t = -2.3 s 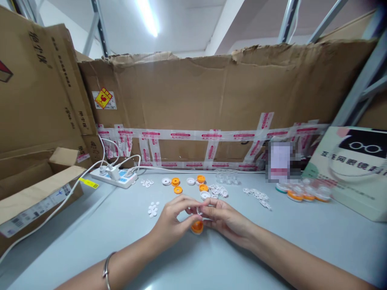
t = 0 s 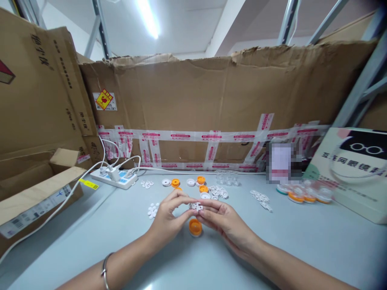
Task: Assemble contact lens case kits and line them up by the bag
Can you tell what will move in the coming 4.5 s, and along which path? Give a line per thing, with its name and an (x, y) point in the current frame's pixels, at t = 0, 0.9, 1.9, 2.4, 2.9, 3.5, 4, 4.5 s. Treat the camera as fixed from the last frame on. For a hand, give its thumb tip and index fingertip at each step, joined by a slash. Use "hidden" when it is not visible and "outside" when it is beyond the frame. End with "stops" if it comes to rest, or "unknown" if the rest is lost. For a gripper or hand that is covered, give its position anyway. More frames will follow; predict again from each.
small white lens basket cover: hidden hidden (224, 194) (224, 194) (223, 187) (209, 201) (201, 211) (201, 213)
left hand: (195, 211)/(200, 203) (197, 213)/(199, 207) (196, 214)/(200, 210) (193, 210)/(195, 207) (192, 208)/(194, 206) (196, 216)/(196, 211) (196, 216)/(203, 209) (199, 215)/(203, 213)
right hand: (200, 211)/(195, 202) (200, 210)/(203, 204) (200, 207)/(200, 218) (222, 193)/(227, 193) (223, 188)/(222, 187) (204, 203)/(208, 202) (197, 211)/(195, 213) (201, 212)/(191, 207)

